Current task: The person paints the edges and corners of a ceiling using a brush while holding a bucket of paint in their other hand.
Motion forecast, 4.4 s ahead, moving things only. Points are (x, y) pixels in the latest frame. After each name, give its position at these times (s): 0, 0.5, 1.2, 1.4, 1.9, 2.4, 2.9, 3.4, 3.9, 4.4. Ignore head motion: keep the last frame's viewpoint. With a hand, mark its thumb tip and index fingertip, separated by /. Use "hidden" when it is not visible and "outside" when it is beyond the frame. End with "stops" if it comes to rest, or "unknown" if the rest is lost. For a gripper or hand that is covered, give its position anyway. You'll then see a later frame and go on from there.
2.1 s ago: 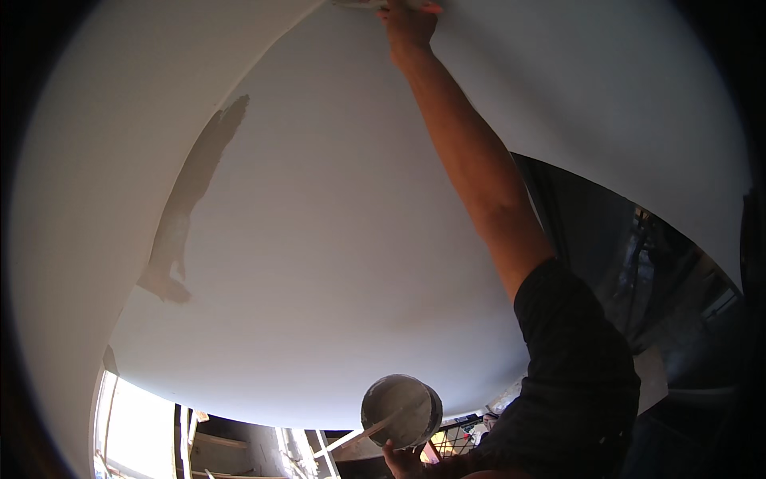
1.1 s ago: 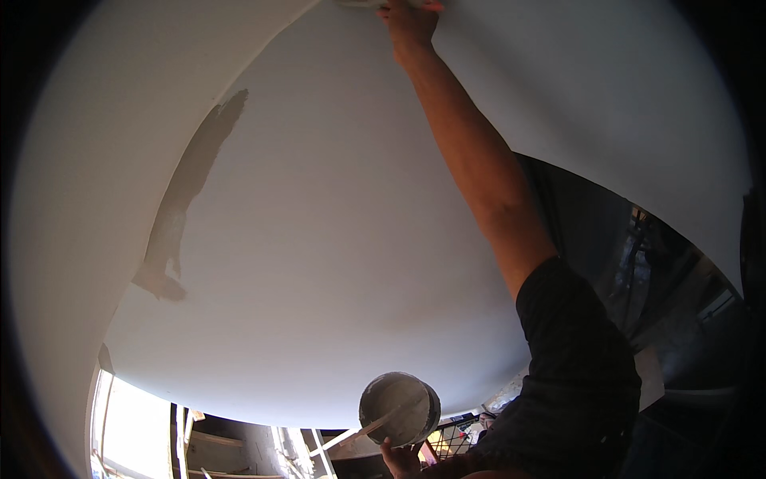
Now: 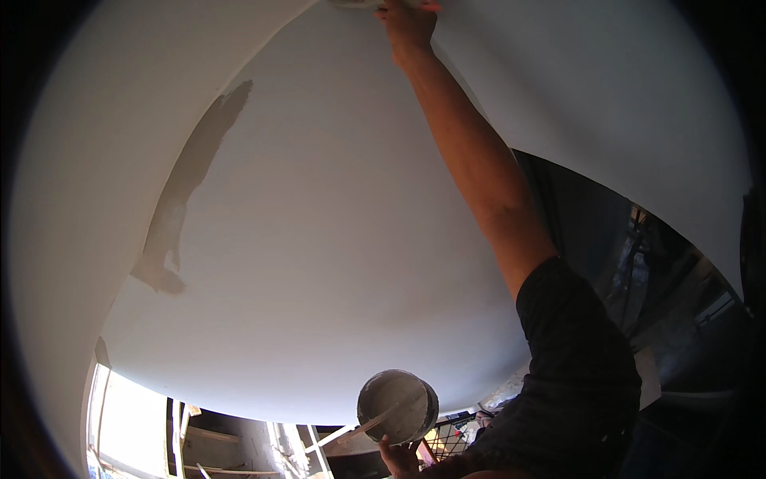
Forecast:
paintbrush with red-tipped handle: (378, 4) (373, 7) (365, 11) (363, 12) (359, 15) (358, 16) (351, 21) (373, 14) (367, 13) (362, 16)
right hand: outside outside/(381, 4) (370, 4)/(373, 5) (368, 5)/(370, 7) (364, 9)/(366, 11) (361, 12)/(364, 13) (355, 16)/(358, 18) (380, 10)/(384, 10) (376, 9)/(384, 9) (368, 12)/(373, 13)

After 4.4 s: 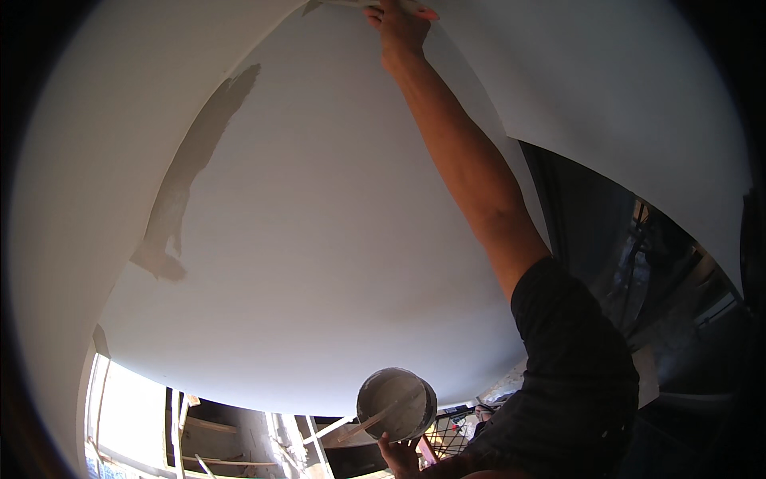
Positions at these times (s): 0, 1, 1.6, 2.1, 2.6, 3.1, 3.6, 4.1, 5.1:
paintbrush with red-tipped handle: (372, 4) (362, 13) (359, 16) (349, 22) (348, 35) (285, 85) (264, 93) (248, 105) (259, 82)
right hand: outside/(384, 1) (368, 8)/(371, 8) (363, 12)/(365, 12) (355, 18)/(356, 19) (356, 29)/(357, 26) (298, 89)/(274, 82) (277, 99)/(247, 97) (263, 112)/(234, 113) (279, 98)/(248, 93)

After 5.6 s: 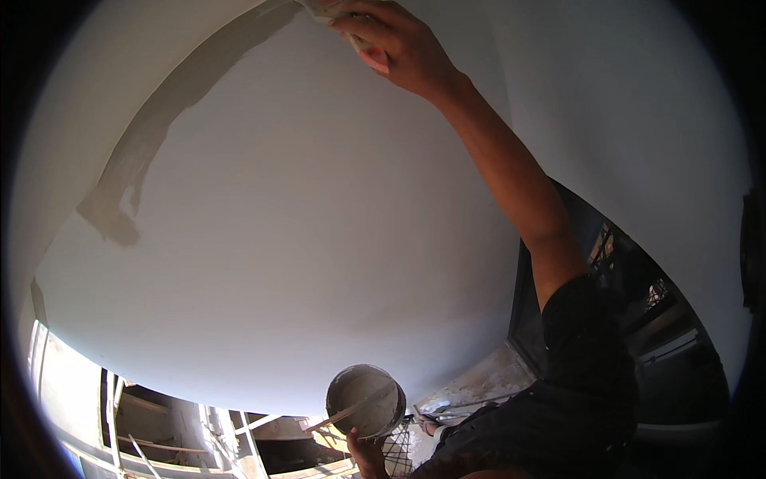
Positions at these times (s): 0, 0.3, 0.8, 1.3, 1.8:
paintbrush with red-tipped handle: (343, 22) (353, 18) (366, 16) (383, 13) (403, 10)
right hand: (351, 44)/(335, 23) (359, 38)/(344, 17) (372, 35)/(357, 14) (389, 29)/(374, 6) (407, 22)/(392, 0)

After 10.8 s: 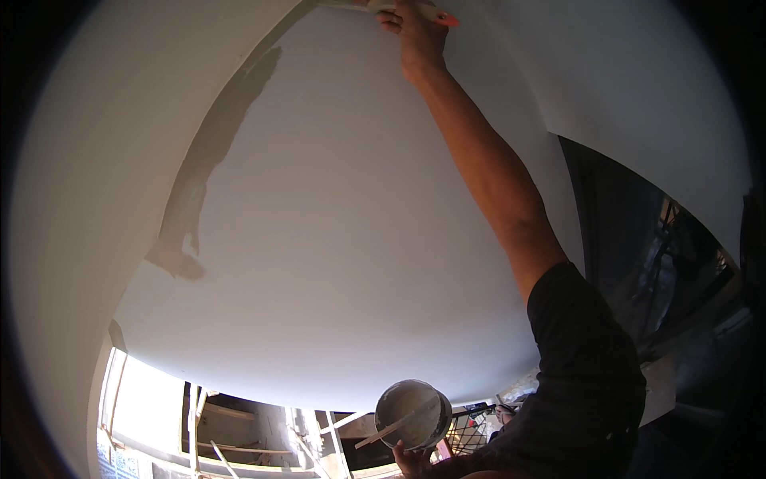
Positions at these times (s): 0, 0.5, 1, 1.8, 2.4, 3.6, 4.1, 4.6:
paintbrush with red-tipped handle: (385, 6) (380, 10) (372, 17) (362, 28) (352, 39) (336, 57) (325, 87) (324, 91)
small paint bucket: hidden hidden (414, 417) (415, 416) (416, 417) (416, 419) (427, 412) (449, 387)
wooden stir stick: hidden hidden (395, 428) (396, 427) (398, 428) (399, 430) (409, 425) (431, 398)
right hand: (396, 2)/(393, 2) (390, 9)/(390, 8) (383, 13)/(384, 13) (373, 24)/(374, 24) (362, 33)/(365, 32) (345, 52)/(343, 51) (338, 107)/(327, 101) (320, 91)/(295, 96)

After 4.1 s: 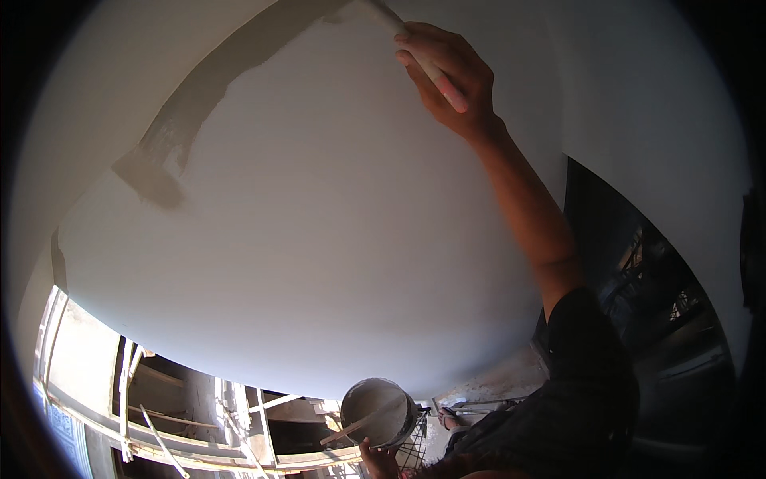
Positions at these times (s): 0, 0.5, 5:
paintbrush with red-tipped handle: (401, 29) (398, 32) outside
small paint bucket: (378, 413) (403, 390) hidden
wooden stir stick: (358, 424) (383, 398) hidden
left hand: (365, 440)/(368, 428) (387, 415)/(391, 403) unknown
right hand: (402, 55)/(400, 41) (390, 32)/(367, 24) (445, 5)/outside

